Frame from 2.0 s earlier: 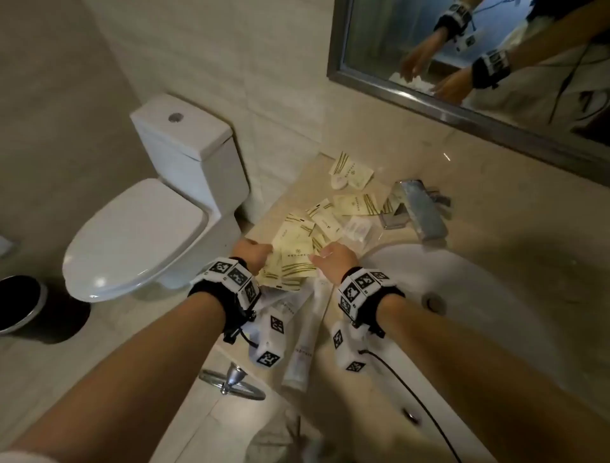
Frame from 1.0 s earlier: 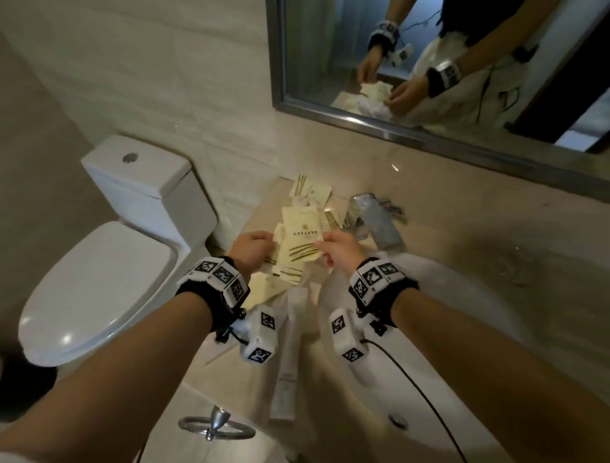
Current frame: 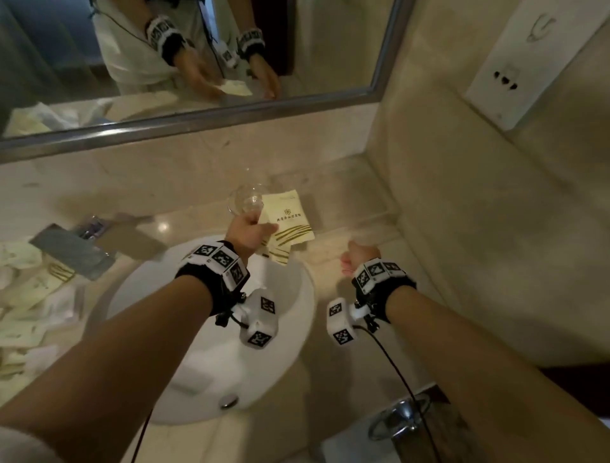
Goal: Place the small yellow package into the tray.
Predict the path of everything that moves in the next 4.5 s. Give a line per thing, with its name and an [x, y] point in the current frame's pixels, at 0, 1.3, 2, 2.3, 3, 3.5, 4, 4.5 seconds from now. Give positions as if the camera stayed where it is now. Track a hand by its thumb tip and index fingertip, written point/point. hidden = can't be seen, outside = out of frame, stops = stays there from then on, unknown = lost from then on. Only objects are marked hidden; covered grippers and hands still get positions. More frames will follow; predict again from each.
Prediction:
small yellow package: [287, 218] [307, 211] [301, 213] [300, 214] [316, 230] [327, 246] stops
small yellow package: [276, 250] [297, 239] [292, 244] [288, 247] [286, 241] [273, 238] [276, 235] [325, 234]
clear plastic tray: [345, 205] [349, 215] [359, 243] [360, 251] [362, 246] stops
left hand: [275, 229]/[276, 222] [299, 217]/[299, 213] [292, 222]/[295, 215] [290, 224]/[289, 215] [292, 230]/[291, 224] [273, 228]/[270, 224] [278, 231]/[275, 224] [327, 232]/[323, 221]
right hand: [346, 242]/[344, 251] [373, 223]/[342, 230] [352, 274]/[351, 272] [356, 280]/[352, 282] [318, 230]/[314, 225] [333, 255]/[333, 258] [323, 239]/[341, 251] [340, 221]/[336, 220]

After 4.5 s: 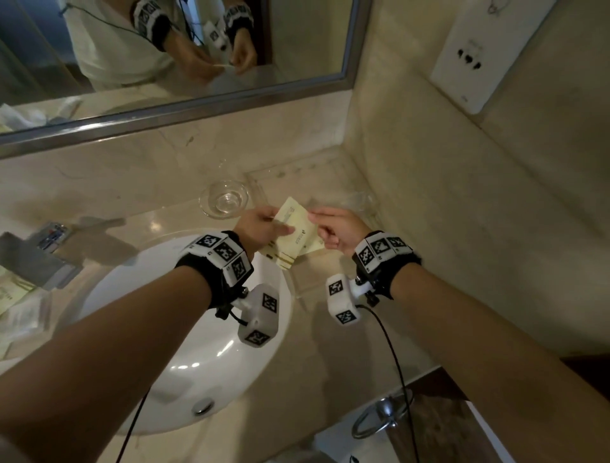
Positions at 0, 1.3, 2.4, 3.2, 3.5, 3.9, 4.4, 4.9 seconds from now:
small yellow package: [292, 232] [345, 223] stops
small yellow package: hidden hidden [7, 294] [7, 294] [7, 294] [7, 294] [0, 297] outside
left hand: [294, 230]/[291, 218] [283, 228]/[285, 226] [203, 223]/[206, 221] outside outside outside outside outside
right hand: [309, 217]/[304, 217] [373, 229]/[374, 235] [266, 189]/[269, 201] outside outside outside outside outside

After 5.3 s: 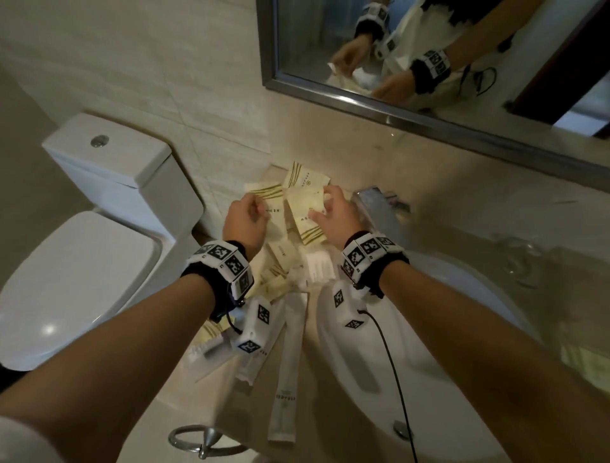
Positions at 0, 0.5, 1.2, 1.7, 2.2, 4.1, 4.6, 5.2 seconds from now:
small yellow package: [271, 207] [413, 181] outside [601, 298] [594, 307] outside hidden hidden
small yellow package: [307, 212] [453, 216] outside outside [594, 364] stops
left hand: [264, 213]/[266, 215] [430, 194]/[416, 197] outside [594, 290]/[587, 290] [573, 299]/[577, 292] outside outside [607, 297]/[602, 285]
right hand: [311, 209]/[322, 189] [480, 207]/[477, 204] outside outside [601, 370]/[607, 387] outside unknown

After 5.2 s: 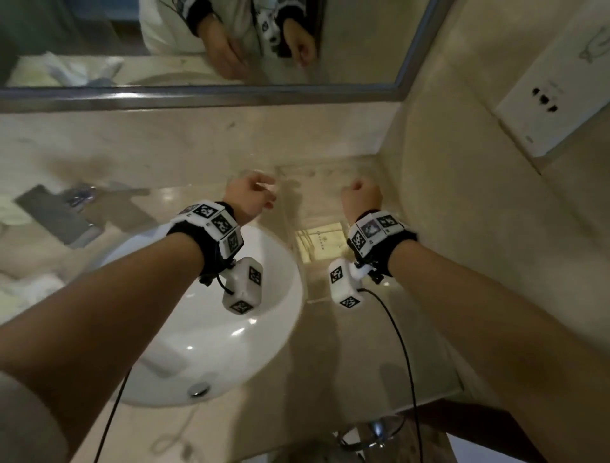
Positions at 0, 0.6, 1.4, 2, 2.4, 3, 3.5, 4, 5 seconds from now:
small yellow package: hidden outside outside outside outside outside outside outside [274, 213]
small yellow package: hidden outside outside outside outside [22, 218] outside [18, 146] [357, 225]
left hand: [271, 192]/[273, 184] outside outside outside outside outside outside outside [261, 210]/[272, 198]
right hand: [350, 194]/[349, 195] outside outside/[9, 282] outside/[2, 235] [13, 232]/[11, 213] [26, 228]/[41, 212] outside [17, 154]/[18, 122] [359, 224]/[355, 221]

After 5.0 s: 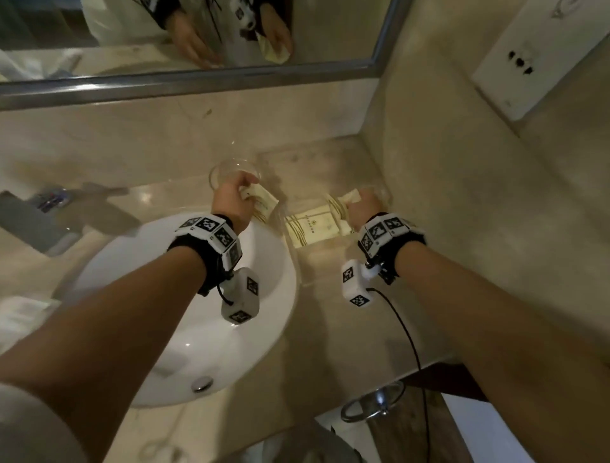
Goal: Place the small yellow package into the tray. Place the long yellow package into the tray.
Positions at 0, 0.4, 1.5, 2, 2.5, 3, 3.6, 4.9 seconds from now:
small yellow package: [260, 200] [271, 205] [268, 201] [267, 199] [292, 204] [358, 226] [364, 214] [308, 240]
small yellow package: [344, 205] [324, 236] [308, 226] [306, 222] [313, 226] stops
left hand: [246, 198]/[257, 185] [254, 203]/[261, 188] [251, 199]/[249, 178] [252, 199]/[251, 176] [280, 202]/[278, 168] [324, 206]/[323, 187] [311, 197]/[313, 188] outside
right hand: [346, 204]/[342, 202] [334, 230]/[338, 227] [317, 215]/[333, 214] [306, 225]/[333, 215] [324, 196]/[333, 207] [367, 221]/[370, 223] [373, 213]/[377, 216] [41, 266]/[53, 272]

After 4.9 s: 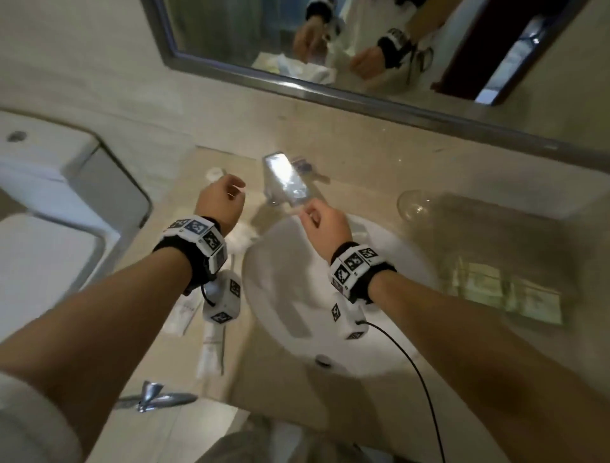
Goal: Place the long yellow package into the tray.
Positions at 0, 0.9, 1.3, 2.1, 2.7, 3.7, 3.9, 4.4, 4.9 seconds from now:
long yellow package: hidden [168, 268] [161, 255] [327, 177] [493, 263] [543, 250] [530, 247] [507, 244] [521, 255]
long yellow package: hidden hidden hidden hidden hidden [477, 259] [461, 266] [433, 257] [447, 263]
left hand: [240, 192]/[243, 187] [154, 288]/[143, 265] [140, 264]/[137, 257] [305, 171]/[303, 159] [471, 252]/[467, 239] [469, 213]/[490, 216] [466, 210]/[488, 216] [450, 223]/[471, 231] [465, 232]/[487, 243]
right hand: [300, 212]/[303, 220] [185, 261]/[174, 242] [177, 242]/[174, 238] [348, 183]/[355, 172] [509, 279]/[525, 280] [567, 282]/[560, 275] [554, 279]/[548, 266] [523, 269]/[513, 266] [508, 279]/[505, 259]

